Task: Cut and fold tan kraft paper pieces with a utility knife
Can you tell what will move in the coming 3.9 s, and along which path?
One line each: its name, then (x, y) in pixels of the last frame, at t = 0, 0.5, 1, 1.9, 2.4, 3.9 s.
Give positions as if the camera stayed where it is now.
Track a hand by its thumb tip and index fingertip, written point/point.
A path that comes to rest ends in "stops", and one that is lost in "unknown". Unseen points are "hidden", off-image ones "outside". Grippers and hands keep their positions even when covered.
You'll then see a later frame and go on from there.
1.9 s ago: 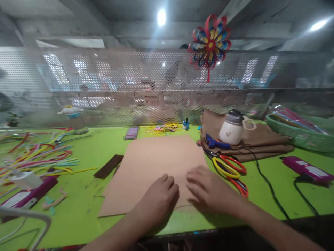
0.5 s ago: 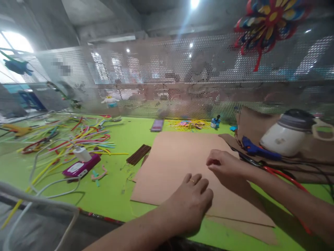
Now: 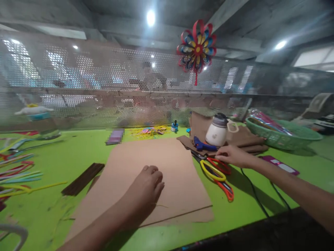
orange and black utility knife: (222, 184) (222, 184) (222, 184) (214, 172) (207, 165) (239, 200)
scissors with yellow and red handles: (211, 166) (211, 164) (217, 158) (222, 158) stops
left hand: (163, 182)/(162, 189) (164, 182)/(164, 176) (163, 182)/(163, 176) (164, 183)/(164, 178) (166, 182)/(163, 175) (167, 182)/(165, 186)
right hand: (215, 156)/(217, 160) (219, 172)/(217, 170) (226, 166)/(219, 158) (214, 179)/(215, 177) (214, 170)/(208, 166) (239, 204)/(226, 198)

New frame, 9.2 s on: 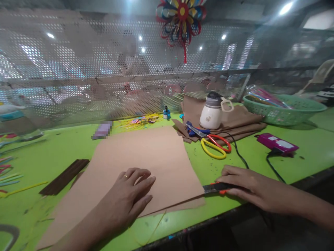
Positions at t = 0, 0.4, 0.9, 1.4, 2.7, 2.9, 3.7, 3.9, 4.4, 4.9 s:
orange and black utility knife: (221, 188) (225, 191) (225, 193) (219, 194) (206, 202) (210, 194) (210, 201) (205, 201) (196, 206) (189, 208)
left hand: (149, 195)/(157, 180) (150, 195)/(157, 182) (150, 195)/(157, 182) (151, 196)/(157, 183) (149, 194)/(156, 183) (152, 194)/(158, 185) (141, 191)/(150, 186) (141, 190)/(149, 185) (141, 190)/(150, 185) (141, 192)/(148, 188)
right hand: (229, 192)/(216, 189) (234, 196)/(219, 190) (232, 195)/(218, 191) (230, 201)/(215, 195) (215, 207)/(208, 206) (215, 199)/(207, 196) (215, 206)/(206, 200) (213, 208)/(202, 201) (199, 212)/(191, 205) (192, 215)/(186, 211)

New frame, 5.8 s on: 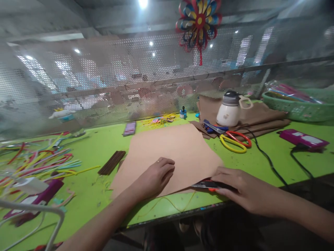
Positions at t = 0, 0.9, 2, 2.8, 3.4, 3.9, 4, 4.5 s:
orange and black utility knife: (211, 186) (217, 182) (201, 190) (188, 198) (179, 202) (165, 209) (162, 210) (147, 217)
left hand: (174, 173)/(179, 171) (168, 173)/(174, 170) (169, 173)/(175, 170) (168, 175)/(174, 172) stops
right hand: (218, 191)/(213, 191) (222, 186)/(214, 182) (207, 194)/(199, 192) (198, 200)/(191, 200) (188, 204)/(181, 204) (174, 212)/(172, 217) (171, 213)/(170, 219) (156, 220)/(153, 221)

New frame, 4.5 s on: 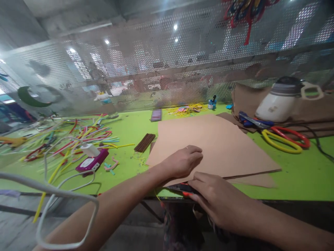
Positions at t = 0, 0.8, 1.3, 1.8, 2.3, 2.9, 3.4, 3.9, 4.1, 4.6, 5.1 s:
orange and black utility knife: (186, 190) (176, 193) (190, 206) (275, 130) (279, 145) stops
large tan kraft paper sheet: (202, 147) (202, 147) (199, 143) (199, 143) (199, 143) (201, 138) (206, 133) stops
tan kraft paper strip: hidden hidden hidden (212, 159) (212, 159) (222, 152) (234, 132) (209, 148) (197, 156) (199, 154) (224, 119)
left hand: (201, 161)/(205, 159) (200, 161)/(204, 160) (201, 161)/(205, 161) (197, 155)/(204, 152) (192, 147)/(194, 139) (191, 148)/(193, 139) (184, 136)/(182, 130) (172, 126)/(181, 129) (184, 138)/(184, 131) (177, 136)/(177, 131) (175, 127)/(182, 131)
right hand: (193, 194)/(188, 195) (183, 195)/(181, 195) (201, 214)/(195, 212) (278, 137)/(273, 134) (247, 141)/(255, 142) (272, 133)/(273, 137) (301, 124)/(300, 126) unknown

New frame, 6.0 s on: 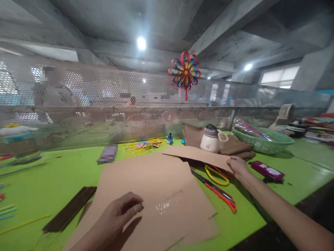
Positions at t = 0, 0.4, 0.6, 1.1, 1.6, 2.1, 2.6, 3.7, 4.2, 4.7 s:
tan kraft paper strip: (198, 156) (201, 159) (199, 159) (189, 169) (169, 188) (170, 202) (163, 192) (161, 190) (160, 193) (159, 195)
left hand: (143, 206)/(144, 208) (145, 208)/(145, 211) (146, 210)/(145, 214) (144, 207)/(143, 212) (136, 214)/(138, 184) (145, 221)/(152, 200) (156, 199)/(156, 202) unknown
right hand: (226, 154)/(226, 154) (235, 163)/(237, 162) (227, 171)/(231, 162) (203, 180)/(198, 171) outside outside (171, 202)/(178, 205) (167, 186)/(174, 195) (167, 192)/(173, 201) (164, 194)/(169, 204)

